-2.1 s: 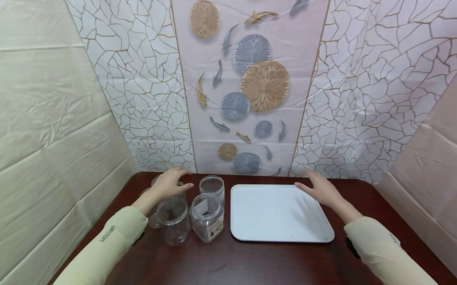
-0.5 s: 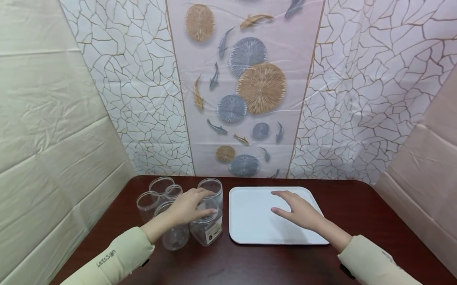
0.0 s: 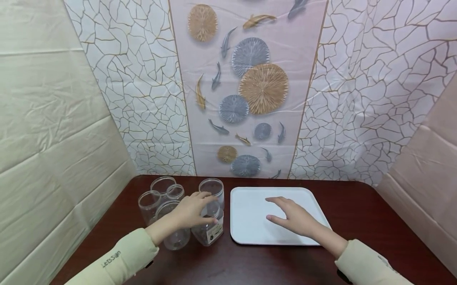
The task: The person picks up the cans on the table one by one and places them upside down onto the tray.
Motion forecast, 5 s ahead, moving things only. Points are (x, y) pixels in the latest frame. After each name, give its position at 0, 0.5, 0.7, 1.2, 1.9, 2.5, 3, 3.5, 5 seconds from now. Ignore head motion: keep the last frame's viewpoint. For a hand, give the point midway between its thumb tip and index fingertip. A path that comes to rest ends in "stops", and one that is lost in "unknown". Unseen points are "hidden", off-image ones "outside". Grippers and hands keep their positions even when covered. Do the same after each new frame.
square clear plastic jar with label: (207, 223) (207, 223) (208, 223) (209, 220) (214, 217) (225, 205) (229, 187) (230, 179) (251, 178)
left hand: (224, 209) (223, 209) (223, 209) (223, 206) (225, 202) (229, 191) (223, 174) (219, 167) (235, 168)
right hand: (270, 206) (266, 209) (266, 209) (267, 208) (268, 201) (271, 192) (276, 182) (280, 174) (274, 172)

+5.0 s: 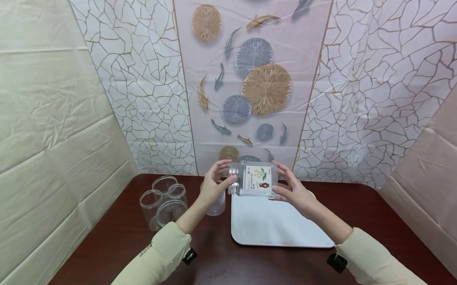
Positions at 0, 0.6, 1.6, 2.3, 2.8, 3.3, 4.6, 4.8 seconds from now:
square clear plastic jar with label: (253, 179) (255, 181) (257, 184) (271, 182) (277, 187) (279, 189) (301, 191) (304, 189)
left hand: (237, 169) (238, 171) (241, 177) (236, 190) (226, 199) (213, 201) (192, 211) (191, 212)
right hand: (276, 173) (278, 174) (278, 174) (289, 169) (292, 172) (289, 175) (301, 182) (304, 182)

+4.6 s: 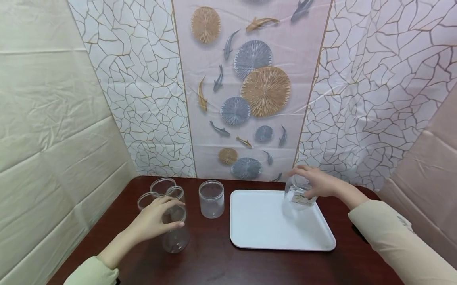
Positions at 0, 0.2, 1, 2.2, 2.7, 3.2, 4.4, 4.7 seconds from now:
right hand: (300, 184) (304, 184) (306, 184) (303, 186) (303, 185) (302, 186) (297, 180) (284, 189)

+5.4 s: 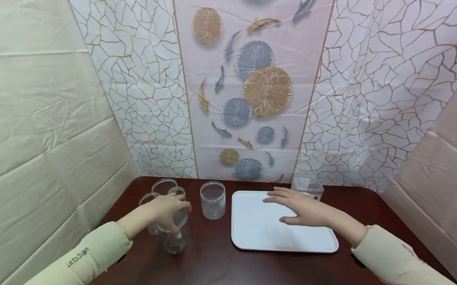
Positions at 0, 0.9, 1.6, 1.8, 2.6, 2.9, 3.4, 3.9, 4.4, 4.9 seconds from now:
tall round clear plastic jar: (174, 229) (174, 228) (184, 226) (190, 222) (208, 187) (211, 180) (222, 172) (230, 171) (238, 174) (240, 177)
left hand: (190, 222) (184, 225) (192, 217) (196, 213) (209, 185) (211, 178) (217, 171) (222, 168) (228, 171) (230, 174)
right hand: (276, 209) (276, 218) (277, 217) (276, 215) (273, 203) (272, 198) (274, 185) (271, 172) (267, 171) (264, 175)

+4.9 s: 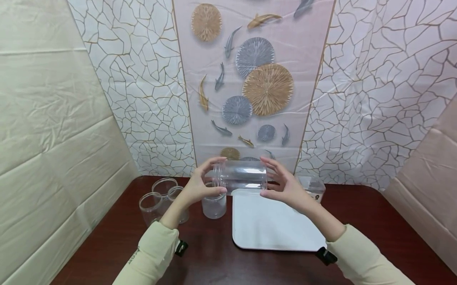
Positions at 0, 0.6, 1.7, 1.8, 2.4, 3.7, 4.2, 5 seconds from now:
tall round clear plastic jar: (241, 177) (244, 180) (250, 178) (251, 178) (259, 180) (280, 195) (289, 197) (300, 207)
left hand: (230, 173) (232, 177) (224, 179) (224, 180) (216, 186) (206, 201) (203, 205) (194, 213)
right hand: (265, 175) (268, 177) (274, 171) (274, 171) (277, 172) (287, 182) (291, 187) (302, 189)

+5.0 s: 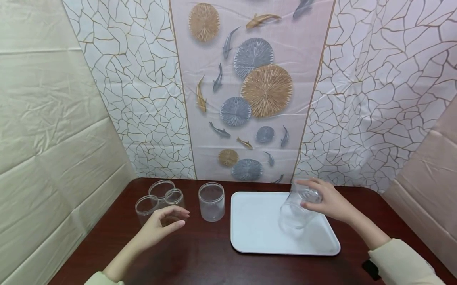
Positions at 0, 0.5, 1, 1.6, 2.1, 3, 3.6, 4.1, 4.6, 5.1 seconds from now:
tall round clear plastic jar: (300, 210) (308, 216) (312, 219) (314, 220) stops
left hand: (191, 216) (187, 218) (185, 219) (185, 220) (186, 220) (187, 220) (191, 218) (203, 208) (217, 197) (230, 190)
right hand: (301, 192) (309, 197) (312, 202) (312, 206) (311, 207) (310, 206) (311, 189) (300, 188) (285, 196) (277, 203)

